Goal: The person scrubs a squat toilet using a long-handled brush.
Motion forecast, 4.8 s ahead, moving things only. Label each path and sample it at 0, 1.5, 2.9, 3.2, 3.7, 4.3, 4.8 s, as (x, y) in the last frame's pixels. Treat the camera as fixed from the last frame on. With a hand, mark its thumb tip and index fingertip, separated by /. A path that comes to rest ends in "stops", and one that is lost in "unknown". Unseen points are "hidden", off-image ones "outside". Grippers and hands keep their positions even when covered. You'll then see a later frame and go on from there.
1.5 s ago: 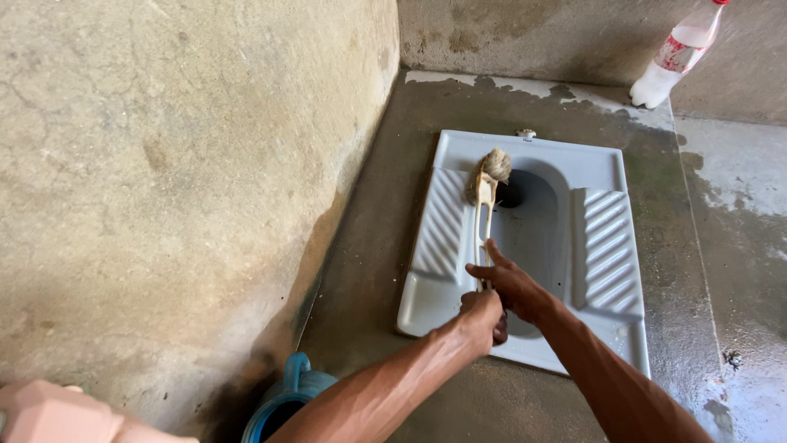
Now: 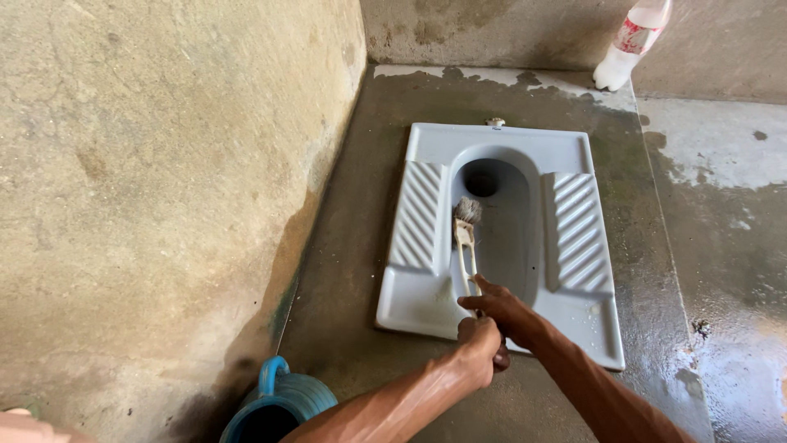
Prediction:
cream long-handled toilet brush: (470, 273) (465, 277) (494, 262) (510, 262) (502, 228) (505, 213) (507, 211)
left hand: (490, 328)/(500, 331) (510, 338)/(522, 347) (499, 312)/(503, 323) (511, 319)/(508, 335) (505, 281)/(505, 291) (506, 263)/(511, 276) (511, 258)/(519, 269)
right hand: (461, 301)/(478, 276) (470, 314)/(475, 284) (486, 294)/(509, 270) (499, 304)/(521, 273) (493, 260)/(512, 236) (495, 252)/(514, 224) (501, 245)/(519, 217)

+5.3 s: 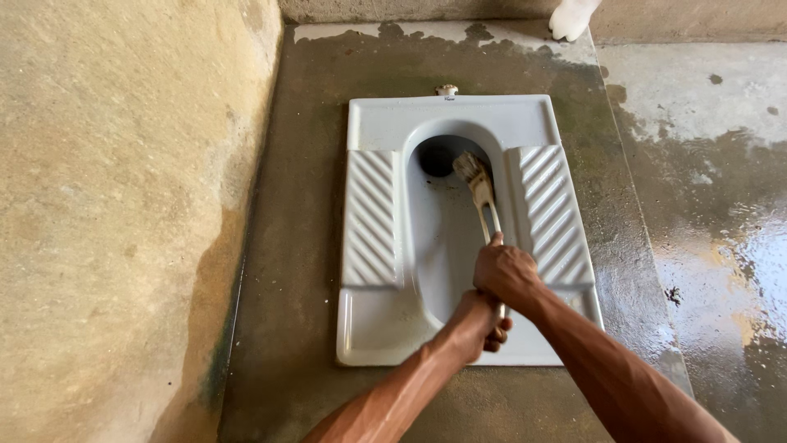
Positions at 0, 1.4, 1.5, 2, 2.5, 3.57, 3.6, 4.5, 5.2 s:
cream long-handled toilet brush: (492, 225) (470, 229) (464, 224) (457, 242) (453, 220) (441, 239) (444, 241) (480, 271) (483, 279)
left hand: (497, 291)/(508, 303) (486, 289)/(492, 290) (484, 283)/(490, 285) (493, 295)/(507, 306) (472, 266)/(486, 277) (470, 284)/(481, 295) (474, 284)/(484, 296) (505, 332)/(513, 346) (513, 343)/(522, 362)
right hand: (485, 269)/(500, 231) (455, 266)/(476, 251) (454, 262)/(473, 249) (459, 284)/(454, 282) (444, 252)/(445, 239) (433, 273)/(438, 254) (437, 274)/(441, 257) (474, 308)/(481, 301) (486, 323)/(489, 302)

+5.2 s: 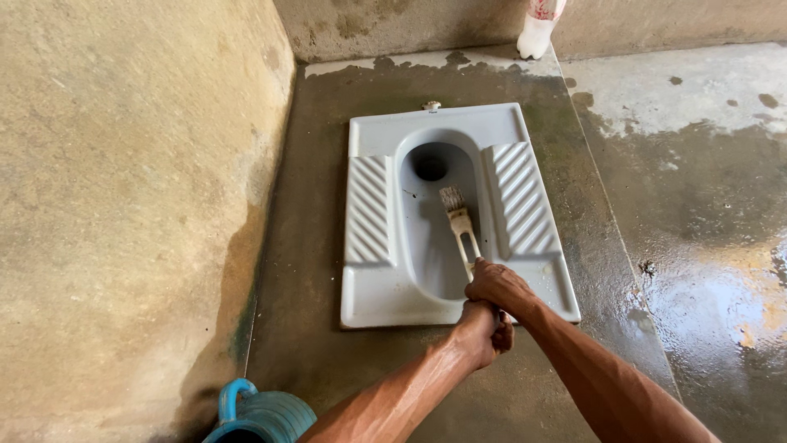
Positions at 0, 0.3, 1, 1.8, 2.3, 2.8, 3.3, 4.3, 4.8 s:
cream long-handled toilet brush: (469, 252) (437, 257) (446, 268) (476, 264) (467, 248) (494, 241) (489, 221) (486, 203) (492, 229)
left hand: (494, 301)/(499, 313) (471, 303)/(483, 315) (493, 317)/(506, 331) (498, 320)/(504, 332) (483, 311)/(491, 324) (507, 325)/(518, 338) (505, 290)/(517, 309) (499, 267)/(516, 282) (506, 299)/(520, 316)
right hand: (476, 293)/(480, 277) (440, 293)/(445, 275) (457, 309)/(463, 284) (478, 304)/(489, 278) (469, 294)/(479, 261) (489, 300)/(506, 258) (488, 273)/(502, 237) (480, 251)/(500, 215) (484, 282)/(505, 238)

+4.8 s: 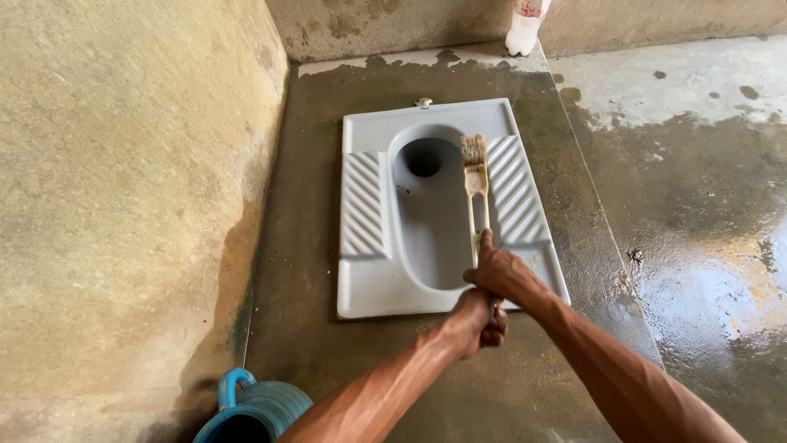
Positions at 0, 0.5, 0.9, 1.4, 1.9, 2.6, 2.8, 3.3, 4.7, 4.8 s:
cream long-handled toilet brush: (478, 221) (482, 224) (476, 202) (478, 208) (516, 221) (511, 205) (496, 224) (515, 185) (503, 206) (506, 198)
left hand: (493, 289)/(506, 305) (505, 301)/(512, 312) (497, 261)/(506, 276) (505, 279)/(520, 287) (536, 305)/(550, 313) (528, 280)/(543, 293) (517, 306)/(530, 325) (523, 247)/(531, 260) (507, 273)/(515, 288) (509, 261)/(518, 275)
right hand: (472, 274)/(492, 231) (479, 286)/(497, 236) (474, 255)/(491, 213) (478, 263)/(492, 217) (513, 279)/(527, 233) (504, 265)/(520, 220) (499, 289)/(511, 239) (497, 237)/(521, 200) (484, 260)/(508, 224) (486, 250)/(509, 215)

